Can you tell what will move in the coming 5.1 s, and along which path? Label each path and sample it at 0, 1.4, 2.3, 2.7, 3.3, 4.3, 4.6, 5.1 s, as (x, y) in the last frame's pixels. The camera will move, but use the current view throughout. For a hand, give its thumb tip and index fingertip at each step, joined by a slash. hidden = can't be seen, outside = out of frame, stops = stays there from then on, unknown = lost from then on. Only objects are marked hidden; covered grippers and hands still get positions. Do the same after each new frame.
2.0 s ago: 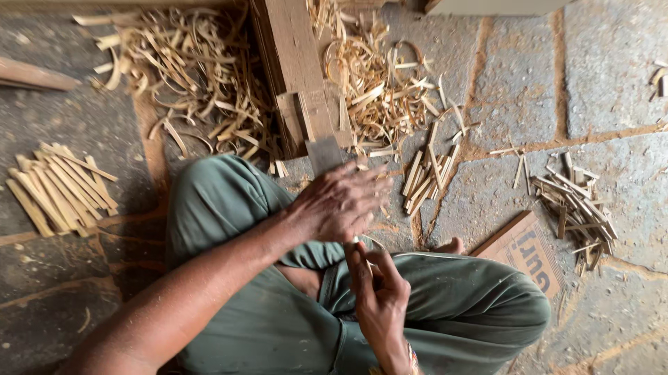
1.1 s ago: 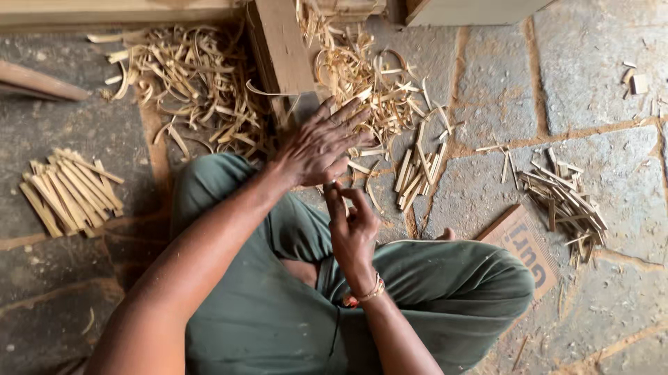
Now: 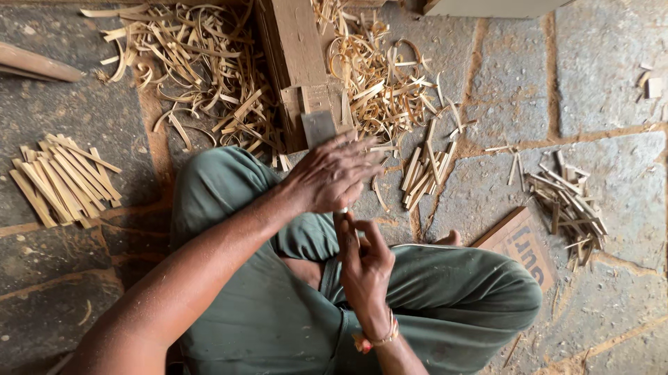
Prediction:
wide flat chisel with wooden handle: (336, 187) (358, 172) (341, 219) (342, 220) (342, 220) (330, 164) (329, 159) (354, 190)
thin wooden strip: (307, 108) (294, 103) (306, 115) (306, 115) (306, 115) (306, 115) (303, 112) (298, 107)
left hand: (359, 181)/(375, 165) (294, 117)/(294, 125) (380, 228)/(349, 215) (381, 226)/(345, 215) (382, 226)/(347, 216) (366, 166)/(379, 127) (367, 147)/(371, 112) (309, 110)/(298, 114)
right hand: (347, 226)/(343, 227) (369, 205)/(364, 196) (356, 265)/(356, 246) (357, 266)/(358, 247) (357, 267)/(358, 248) (339, 209)/(339, 208) (342, 196)/(341, 190) (364, 230)/(361, 222)

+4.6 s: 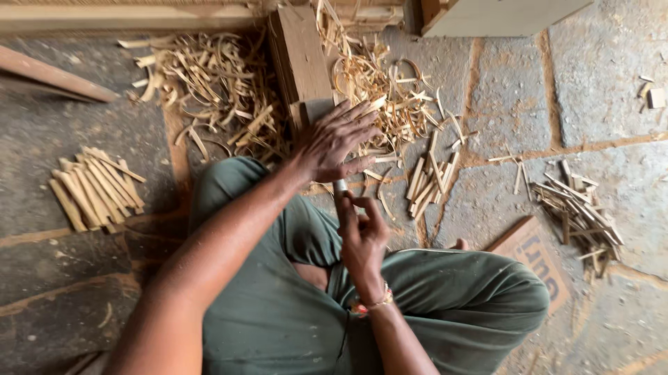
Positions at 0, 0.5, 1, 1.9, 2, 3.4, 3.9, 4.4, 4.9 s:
wide flat chisel with wooden handle: (336, 169) (360, 198) (357, 198) (361, 197) (362, 199) (358, 223) (350, 218) (339, 171) (360, 218)
left hand: (372, 158)/(376, 125) (317, 124)/(306, 128) (299, 124)/(294, 129) (313, 123)/(308, 127) (315, 122)/(308, 128) (394, 228)/(363, 220) (371, 217)/(384, 191) (376, 168)/(381, 130) (396, 237)/(373, 221)
right hand: (348, 203)/(347, 198) (370, 236)/(367, 229) (364, 234)/(361, 227) (370, 237)/(368, 229) (371, 237)/(369, 230) (381, 260)/(376, 254) (366, 256)/(362, 259) (354, 202)/(351, 202) (381, 260)/(376, 250)

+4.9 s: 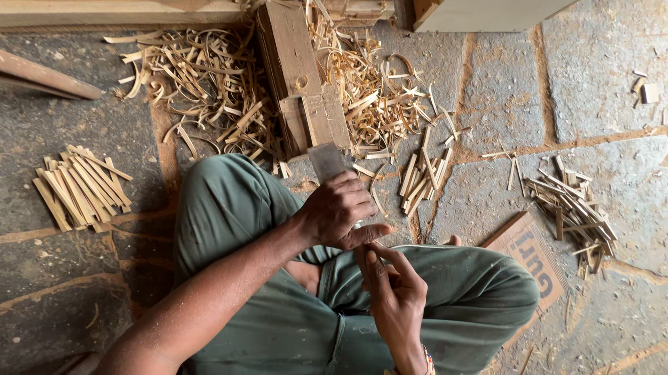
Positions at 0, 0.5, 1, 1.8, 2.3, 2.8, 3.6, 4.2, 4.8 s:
wide flat chisel with wooden handle: (352, 215) (350, 219) (335, 195) (360, 162) (327, 160) (323, 161) (321, 160) (340, 164) (345, 168)
thin wooden strip: (309, 121) (309, 121) (309, 121) (297, 113) (311, 139) (336, 170) (318, 138) (293, 117) (296, 123)
left hand: (387, 234)/(365, 218) (388, 229)/(372, 213) (375, 204)/(383, 177) (309, 115)/(291, 114) (308, 142)/(297, 134) (327, 162)/(328, 153) (318, 148)/(312, 140) (294, 117)/(290, 118) (299, 118)/(293, 120)
right hand: (373, 257)/(368, 247) (371, 260)/(366, 251) (354, 237)/(350, 239) (368, 194)/(365, 188) (335, 192)/(333, 185) (322, 194)/(335, 184) (313, 198)/(333, 183) (335, 200)/(350, 185) (339, 204)/(354, 188)

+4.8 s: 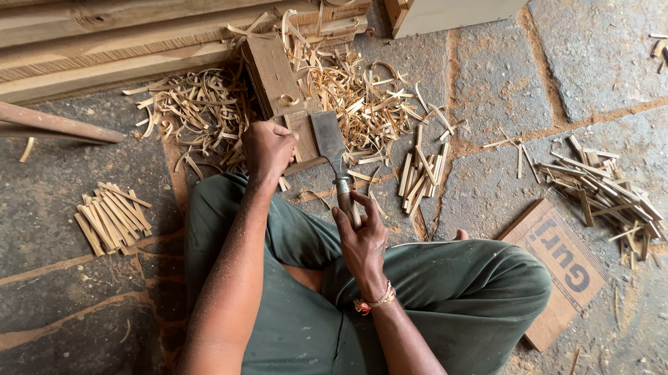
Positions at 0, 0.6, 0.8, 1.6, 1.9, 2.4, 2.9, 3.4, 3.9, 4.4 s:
wide flat chisel with wooden handle: (340, 175) (345, 222) (345, 223) (342, 226) (331, 188) (330, 171) (341, 166) (324, 166) stops
thin wooden strip: (292, 140) (293, 139) (293, 139) (293, 139) (293, 139) (288, 134) (284, 130) (260, 147) (312, 176) (314, 172)
left hand: (295, 134)/(290, 137) (379, 229)/(352, 225) (378, 226)/(348, 224) (362, 225)/(377, 191) (356, 190)/(371, 144) (301, 135)/(299, 131) (292, 141)/(286, 140) (258, 153)/(253, 136) (304, 185)/(302, 170) (308, 189)/(303, 163)
right hand: (338, 210)/(353, 193) (363, 265)/(363, 248) (363, 266)/(363, 249) (354, 261)/(353, 258) (341, 219)/(343, 218) (345, 203)/(344, 194) (349, 195)/(350, 188) (331, 194)/(331, 187) stops

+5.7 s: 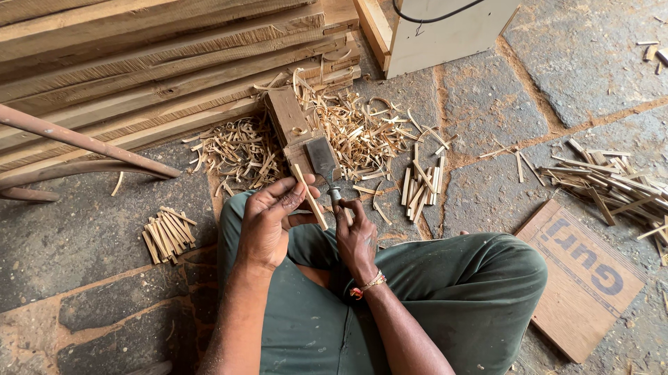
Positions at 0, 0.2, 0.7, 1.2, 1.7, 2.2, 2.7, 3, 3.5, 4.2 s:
wide flat chisel with wooden handle: (333, 186) (333, 187) (333, 187) (335, 188) (336, 187) (331, 190) (320, 191) (319, 191) (324, 191) (335, 187)
thin wooden strip: (310, 197) (309, 197) (305, 196) (178, 210) (161, 241) hidden hidden hidden hidden hidden
thin wooden strip: hidden hidden hidden hidden hidden hidden hidden (403, 189) (394, 179) (325, 175)
left hand: (297, 188)/(310, 179) (297, 190)/(310, 182) (294, 186)/(304, 183) (177, 200)/(174, 198) (154, 240)/(159, 227) (242, 191)/(245, 185) (401, 184)/(397, 180) (402, 182)/(400, 187) (391, 185)/(389, 187) (325, 173)/(320, 176)
right hand: (338, 207)/(342, 202) (339, 208)/(342, 204) (340, 207)/(343, 204) (342, 209)/(345, 203) (346, 211)/(349, 204) (331, 219)/(340, 209) (312, 223)/(324, 213) (314, 229)/(324, 218) (317, 231)/(324, 231) (335, 219)/(348, 206)

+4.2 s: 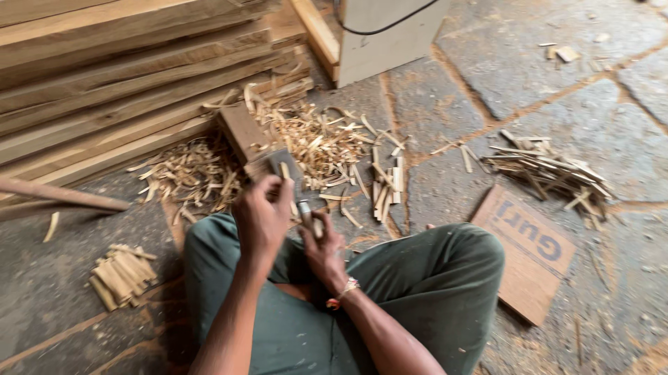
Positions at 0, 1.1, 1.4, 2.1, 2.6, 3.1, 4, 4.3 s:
wide flat chisel with wooden handle: (300, 198) (310, 201) (313, 200) (320, 240) (322, 241) (316, 228) (327, 228) (330, 234)
thin wooden strip: (289, 187) (271, 180) (273, 179) (262, 174) stops
left hand: (289, 185)/(285, 189) (272, 173)/(265, 174) (270, 166)/(264, 171) (349, 236)/(323, 239) (353, 239)/(338, 236) (333, 222)/(340, 203) (351, 232)/(332, 237) (354, 229)/(336, 239)
right hand: (304, 230)/(315, 215) (310, 230)/(322, 214) (316, 226)/(324, 212) (340, 273)/(344, 256) (341, 267)/(343, 264) (331, 248)/(332, 251) (346, 261)/(347, 247) (350, 263)/(351, 247)

